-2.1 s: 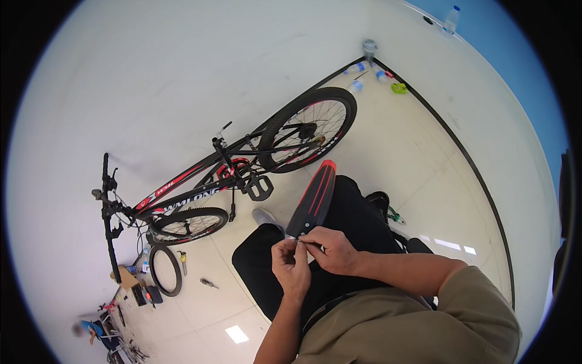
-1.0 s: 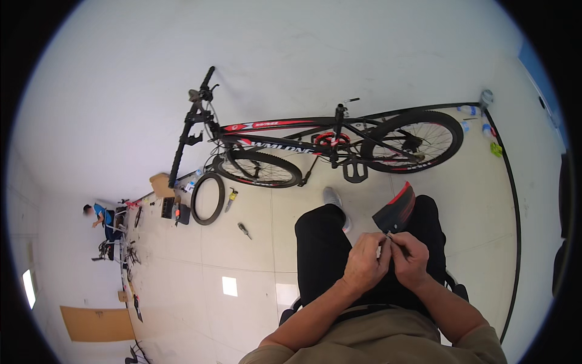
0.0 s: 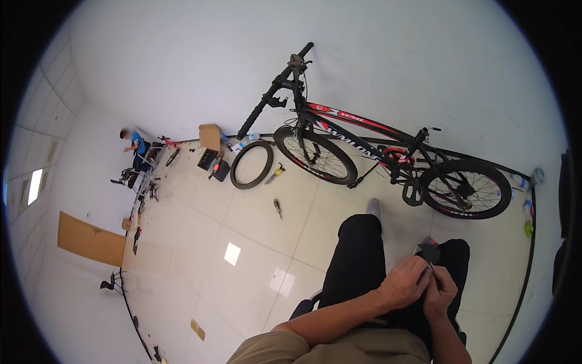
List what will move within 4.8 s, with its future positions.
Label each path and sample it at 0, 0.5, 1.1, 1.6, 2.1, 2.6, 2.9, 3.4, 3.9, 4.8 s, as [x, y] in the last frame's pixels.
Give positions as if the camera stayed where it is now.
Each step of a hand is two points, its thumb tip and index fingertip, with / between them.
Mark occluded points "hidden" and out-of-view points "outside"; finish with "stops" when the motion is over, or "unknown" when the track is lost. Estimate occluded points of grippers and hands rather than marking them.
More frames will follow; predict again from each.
black and red bicycle mudguard: [428, 252] [417, 257] [421, 261] [423, 260] [425, 259] [424, 260] [427, 259] [424, 262] [418, 257] [418, 256]
left hand: [429, 272]/[425, 266] [420, 272]/[421, 266] [404, 268]/[403, 265] [401, 265]/[398, 262] [408, 264]/[396, 257] [409, 265]/[396, 260] [410, 264]/[396, 260] [408, 268]/[397, 262] [408, 273]/[401, 271] [414, 275]/[408, 271]
right hand: [430, 274]/[429, 267] [419, 277]/[419, 273] [407, 276]/[410, 268] [404, 274]/[408, 267] [404, 273]/[406, 267] [401, 272]/[403, 266] [402, 272]/[405, 265] [402, 275]/[404, 269] [406, 280]/[410, 273] [412, 280]/[416, 274]

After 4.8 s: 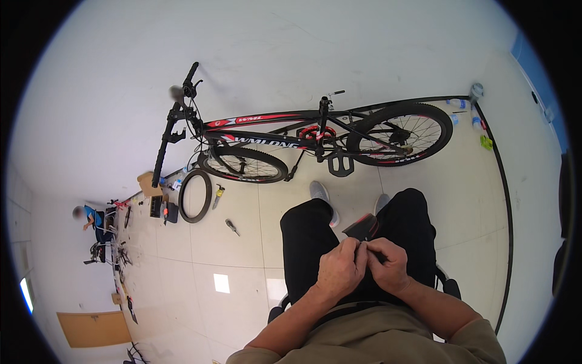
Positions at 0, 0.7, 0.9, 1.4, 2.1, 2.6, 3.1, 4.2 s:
black and red bicycle mudguard: [362, 227] [361, 216] [371, 211] [393, 184] [426, 185] [432, 193] [432, 192] [425, 192]
left hand: [365, 247]/[356, 246] [371, 248]/[359, 248] [365, 244]/[357, 246] [349, 242]/[349, 240] [360, 247]/[356, 239] [356, 244]/[361, 241] [353, 238]/[364, 245] [347, 235]/[358, 247]
right hand: [366, 252]/[367, 246] [368, 251]/[368, 243] [366, 250]/[366, 242] [370, 233]/[363, 240] [374, 238]/[374, 227] [374, 239]/[375, 231] [374, 237]/[372, 232] [368, 242]/[366, 235]

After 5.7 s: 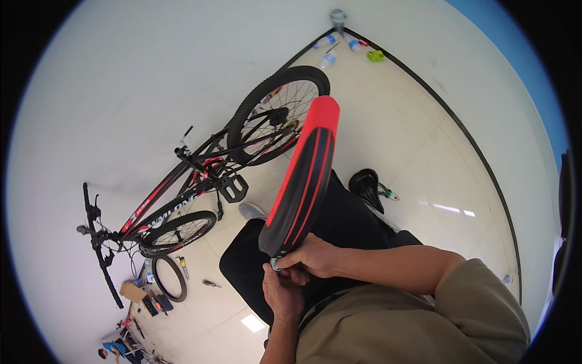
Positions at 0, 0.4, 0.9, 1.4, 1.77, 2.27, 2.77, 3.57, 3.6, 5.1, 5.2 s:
right hand: [279, 265]/[279, 263] [282, 259]/[283, 259] [284, 250]/[283, 252] stops

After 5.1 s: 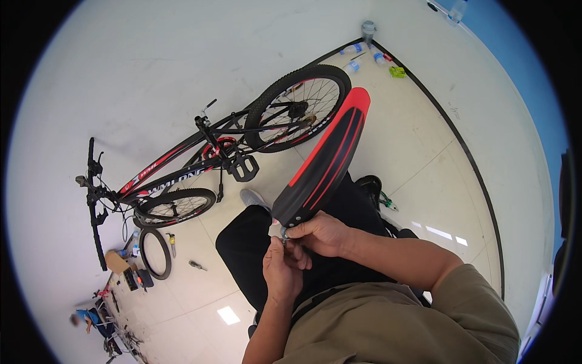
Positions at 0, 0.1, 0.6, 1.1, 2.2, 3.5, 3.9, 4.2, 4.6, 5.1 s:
black and red bicycle mudguard: [326, 159] [325, 158] [325, 156] [316, 155] [316, 155] [318, 154] [352, 144] [345, 115] [299, 83] [288, 87]
small metal nut: hidden hidden hidden hidden hidden hidden [289, 225] [265, 195] [236, 155] hidden
left hand: [272, 238]/[293, 244] [271, 237]/[292, 245] [273, 242]/[282, 245] [265, 237]/[280, 243] [268, 239]/[280, 238] [271, 236]/[280, 239] [283, 228]/[281, 223] [261, 198]/[259, 194] [234, 157]/[233, 155] [242, 136]/[243, 133]
right hand: [289, 229]/[288, 232] [289, 229]/[287, 231] [287, 231]/[287, 229] [280, 228]/[277, 224] [282, 230]/[280, 225] [286, 230]/[281, 225] [303, 196]/[302, 191] [292, 159]/[293, 155] [253, 119]/[257, 115] [245, 121]/[251, 118]

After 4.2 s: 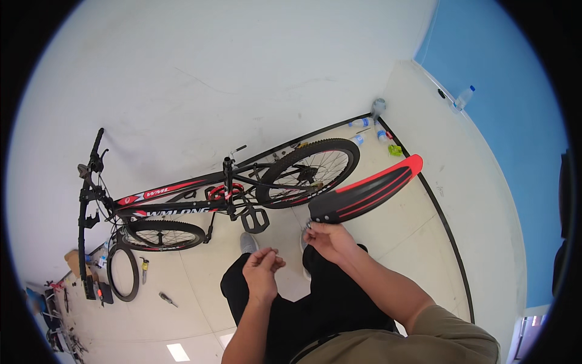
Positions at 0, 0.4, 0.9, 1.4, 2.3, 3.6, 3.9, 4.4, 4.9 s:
black and red bicycle mudguard: [367, 194] [327, 153] [315, 154] [314, 151] [304, 138] [303, 165] [299, 162] stops
small metal nut: [276, 251] [247, 204] hidden hidden hidden hidden hidden hidden hidden
left hand: [272, 253]/[269, 249] [245, 206]/[244, 204] [254, 187]/[254, 184] [258, 182]/[260, 180] [259, 182]/[261, 180] [256, 185]/[255, 183] stops
right hand: [313, 224]/[314, 220] [275, 175]/[280, 172] [264, 174]/[271, 173] [264, 175]/[270, 171] [265, 175]/[271, 172] [270, 195]/[272, 193] [264, 183]/[265, 176] [273, 181]/[275, 184] [274, 176]/[281, 178]

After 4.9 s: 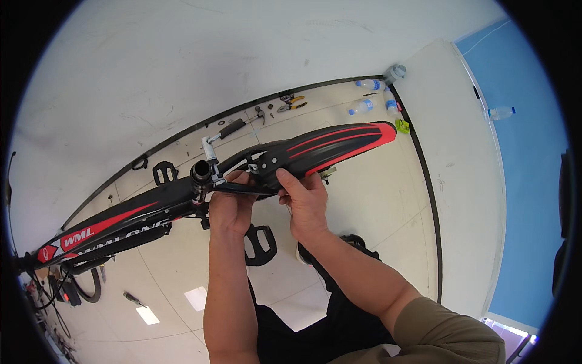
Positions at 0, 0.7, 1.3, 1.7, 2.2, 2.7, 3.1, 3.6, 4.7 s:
black and red bicycle mudguard: [323, 149] [345, 153] [337, 152] [332, 156] [332, 154] stops
right hand: [282, 171]/[291, 172] [284, 179]/[289, 167] [285, 178]/[290, 169] [283, 183]/[290, 170] [284, 183]/[294, 174] [260, 200]/[262, 172] [255, 201]/[258, 169] stops

